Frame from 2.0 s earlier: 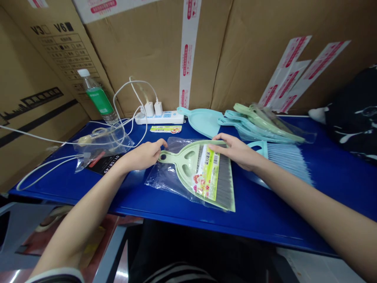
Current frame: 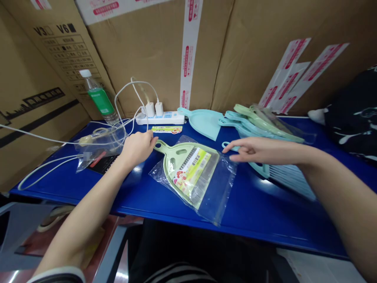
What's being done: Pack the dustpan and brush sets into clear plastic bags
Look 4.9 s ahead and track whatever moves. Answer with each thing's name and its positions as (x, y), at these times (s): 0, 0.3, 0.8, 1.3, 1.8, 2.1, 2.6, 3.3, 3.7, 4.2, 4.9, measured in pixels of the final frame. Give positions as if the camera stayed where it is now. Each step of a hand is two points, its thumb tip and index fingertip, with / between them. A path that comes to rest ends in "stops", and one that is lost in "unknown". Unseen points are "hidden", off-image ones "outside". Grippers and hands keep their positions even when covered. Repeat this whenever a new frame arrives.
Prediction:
green dustpan and brush set: (186, 167) (186, 167) (189, 164) (193, 163) (194, 163) (193, 164) (193, 164) (194, 165) (194, 165) (193, 165) (195, 160)
clear plastic bag: (196, 178) (196, 177) (200, 180) (200, 180) (198, 178) (196, 178) (196, 178) (198, 178) (198, 178) (196, 170) (196, 166)
left hand: (155, 139)/(149, 143) (172, 156)/(163, 163) (177, 156)/(177, 148) (186, 181)/(181, 174) (173, 193)/(174, 193) (174, 192)/(173, 189) (174, 189)/(178, 189) (171, 213)/(190, 200) (171, 199)/(178, 204) (177, 183)/(173, 191) (177, 170)/(174, 173)
right hand: (224, 159)/(219, 156) (213, 154)/(206, 151) (218, 171)/(218, 163) (222, 186)/(226, 183) (227, 181)/(228, 188) (228, 183)/(233, 190) (222, 185)/(225, 192) (223, 193)/(228, 201) unknown

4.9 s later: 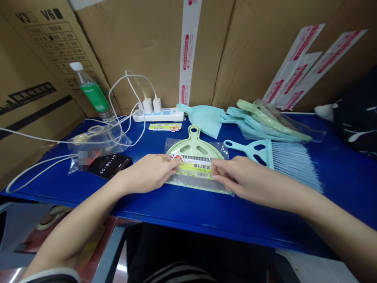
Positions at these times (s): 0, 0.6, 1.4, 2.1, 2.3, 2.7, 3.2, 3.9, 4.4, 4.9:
left hand: (176, 171)/(172, 174) (175, 166)/(173, 171) (167, 163)/(186, 167) (172, 170)/(188, 173) (172, 170)/(188, 173) (163, 165)/(181, 172) (150, 158)/(164, 168) (165, 163)/(163, 166) (160, 166)/(164, 163) (172, 165)/(180, 163)
right hand: (215, 174)/(222, 183) (221, 172)/(212, 171) (232, 153)/(225, 155) (200, 184)/(193, 178) (198, 182)/(193, 178) (207, 179)/(199, 179) (220, 178)/(225, 188) (224, 171)/(225, 175) (229, 170)/(227, 170) (215, 163)/(217, 168)

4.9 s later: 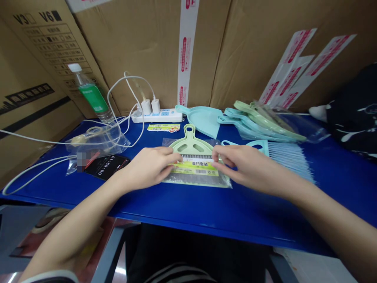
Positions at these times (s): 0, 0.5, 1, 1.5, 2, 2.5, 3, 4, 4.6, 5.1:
left hand: (171, 166)/(178, 164) (172, 172)/(189, 172) (167, 170)/(184, 174) (159, 165)/(173, 173) (159, 161)/(162, 171) (160, 166)/(162, 165) (163, 162)/(165, 159) (160, 167)/(177, 172) (153, 163)/(167, 171) (165, 163)/(163, 172)
right hand: (213, 164)/(215, 168) (200, 178)/(192, 176) (203, 177)/(197, 179) (215, 178)/(209, 181) (213, 168)/(230, 180) (224, 169)/(227, 170) (217, 158)/(220, 163) (211, 180)/(209, 182) (217, 176)/(221, 182) (212, 175)/(227, 176)

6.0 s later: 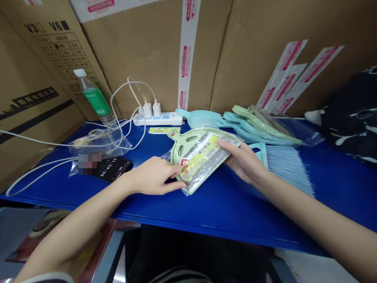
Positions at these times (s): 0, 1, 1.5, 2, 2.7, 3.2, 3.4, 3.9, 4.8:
green dustpan and brush set: (199, 155) hidden hidden hidden (281, 123) stops
clear plastic bag: (203, 159) hidden hidden hidden (289, 128) stops
light blue dustpan: (203, 119) (203, 119) (203, 119) (203, 119) (201, 134) (198, 160) (197, 162) (197, 169) (205, 186)
light blue hand brush: (268, 159) (268, 159) (268, 159) (268, 159) (268, 159) (267, 169) (267, 167) (256, 172) (229, 183)
left hand: (186, 187)/(173, 183) (180, 175)/(171, 178) (178, 174)/(170, 177) (177, 173)/(170, 176) (178, 174)/(171, 177) (177, 167)/(177, 168) (174, 171)/(177, 176) (173, 158)/(174, 153) (175, 161)/(187, 155)

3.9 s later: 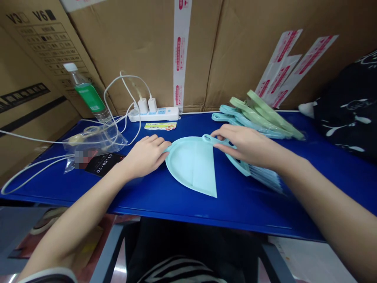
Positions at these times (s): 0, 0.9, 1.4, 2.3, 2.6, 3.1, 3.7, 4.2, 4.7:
light blue dustpan: (192, 163) (199, 178) (199, 178) (207, 184) (208, 184) (207, 183) (203, 175) (202, 171) (201, 169)
light blue hand brush: (247, 164) (221, 175) (220, 181) (201, 177) (202, 176) (200, 177) (196, 170) (195, 167) (195, 165)
left hand: (168, 153)/(169, 148) (170, 156)/(181, 149) (170, 152)/(174, 158) (173, 156)/(178, 160) (179, 161)/(179, 163) (179, 165)/(179, 164) (177, 160)/(174, 159) (178, 158)/(173, 156) (175, 156)/(171, 155)
right hand: (213, 144)/(209, 142) (189, 164)/(182, 161) (195, 165)/(198, 166) (200, 159)/(191, 152) (199, 159)/(187, 149) (196, 195)/(182, 151) (192, 189)/(182, 147) (190, 184)/(183, 141) (190, 181)/(182, 142)

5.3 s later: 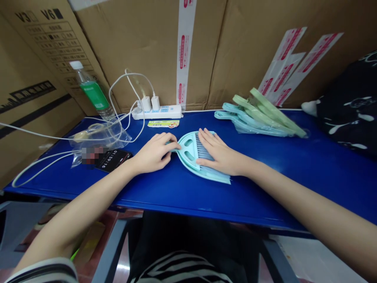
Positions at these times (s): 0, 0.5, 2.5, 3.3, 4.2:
yellow-green label card: (163, 123) (163, 123) hidden (211, 150) (210, 151)
left hand: (170, 152)/(180, 152) (169, 150)/(180, 150) (170, 150)/(180, 150) (170, 148)/(180, 148) (168, 149)/(178, 143)
right hand: (193, 163)/(191, 132) (193, 148)/(192, 132) unknown

